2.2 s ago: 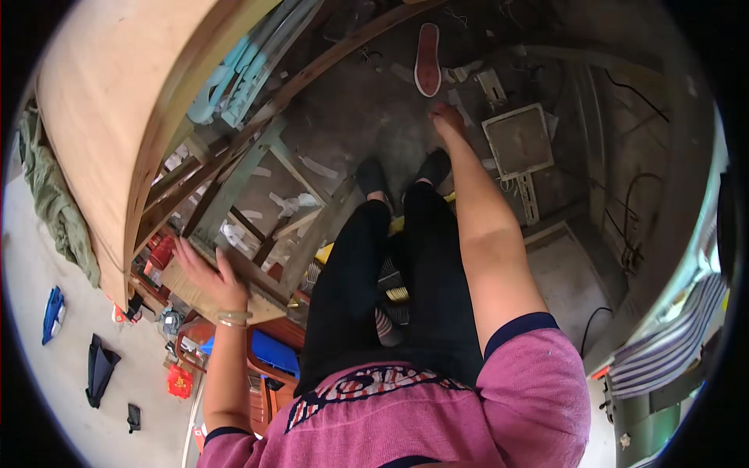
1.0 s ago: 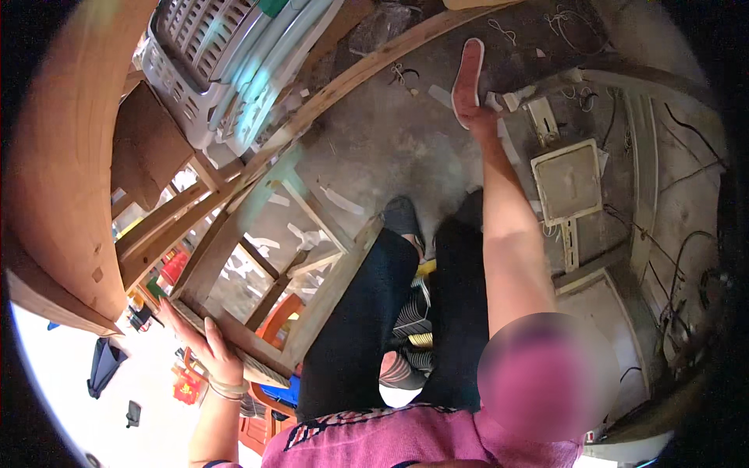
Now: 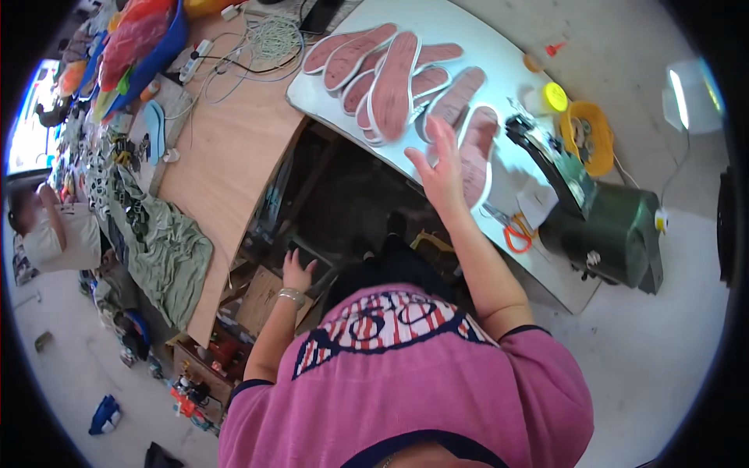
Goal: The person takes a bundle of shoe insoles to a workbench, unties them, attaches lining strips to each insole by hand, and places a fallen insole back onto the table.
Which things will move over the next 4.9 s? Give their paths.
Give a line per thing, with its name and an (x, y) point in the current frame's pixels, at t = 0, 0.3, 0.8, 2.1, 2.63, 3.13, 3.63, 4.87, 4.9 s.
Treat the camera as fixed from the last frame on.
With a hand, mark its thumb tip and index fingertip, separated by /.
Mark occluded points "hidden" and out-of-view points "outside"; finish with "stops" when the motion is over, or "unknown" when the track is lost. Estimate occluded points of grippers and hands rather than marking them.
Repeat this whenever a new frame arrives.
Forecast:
pink insole with white edging: (476, 154) (469, 154) (445, 131) (531, 134) (511, 110) (480, 139) (509, 171) (499, 113) (494, 113)
left hand: (315, 261)/(297, 248) (353, 235)/(347, 225) (439, 144)/(449, 145) (537, 109)/(528, 109) (532, 123)/(536, 121) (522, 132)/(527, 122) (529, 128)/(516, 107) (526, 130)/(525, 121) (525, 129)/(525, 120)
right hand: (413, 159)/(429, 130) (446, 188)/(473, 157) (449, 180)/(487, 141) (513, 174)/(495, 170) (531, 146)/(512, 147) (527, 159)/(509, 166) (457, 218)/(439, 204) (530, 153)/(506, 152) (531, 155)/(508, 153)

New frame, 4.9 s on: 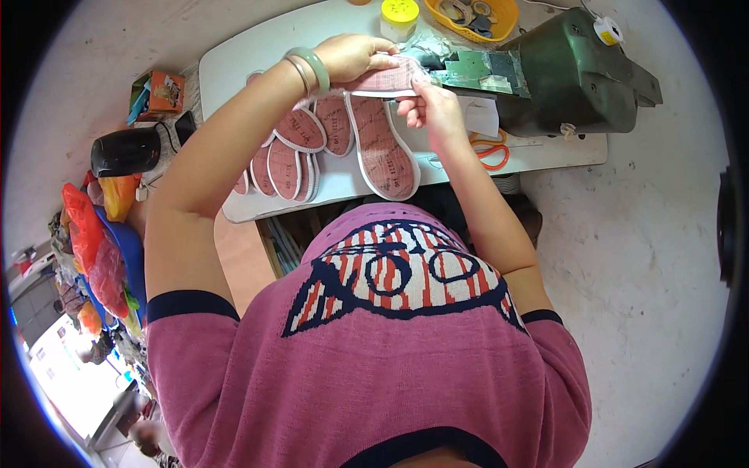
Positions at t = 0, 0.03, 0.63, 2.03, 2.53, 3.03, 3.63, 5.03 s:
pink insole with white edging: (360, 81) (358, 85) (410, 129) (291, 121) stops
pink insole with white edging: (382, 144) (382, 144) (382, 144) (344, 141) (347, 123) (389, 81) (359, 87) (394, 96)
left hand: (396, 66)/(393, 58) (395, 66)/(392, 57) (402, 73)/(380, 53) (348, 152)/(357, 139) (354, 116)/(366, 119) (379, 57)/(389, 68) (391, 67)/(397, 60) (350, 40)/(344, 47)
right hand: (415, 79)/(399, 95) (417, 78)/(401, 95) (429, 155)/(420, 140) (369, 163)/(372, 127) (374, 136)/(379, 107) (416, 123)/(406, 133) (403, 84)/(393, 103) (429, 136)/(417, 153)

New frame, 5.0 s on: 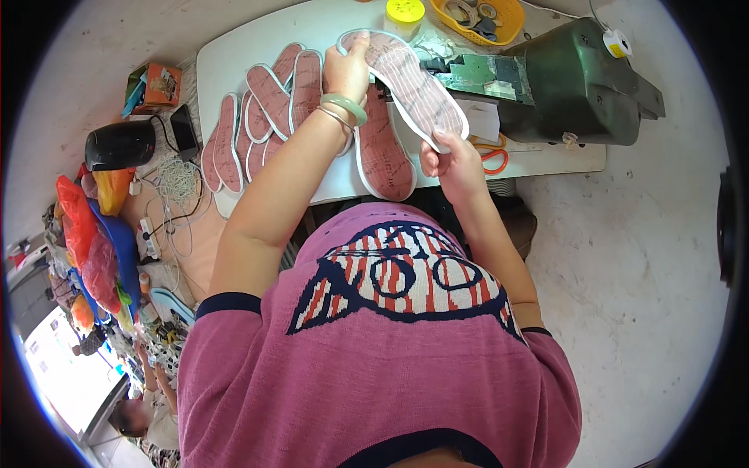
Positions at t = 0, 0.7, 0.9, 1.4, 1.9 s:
pink insole with white edging: (407, 89) (377, 77) (362, 92) (412, 126) (412, 91)
left hand: (363, 35)/(356, 42) (405, 69)/(402, 60) (405, 68)/(400, 57) (411, 69)/(391, 48) (399, 37)/(377, 22)
right hand: (438, 131)/(426, 146) (415, 83)/(400, 99) (424, 82)/(409, 99) (423, 152)/(413, 140) (437, 107)/(426, 99)

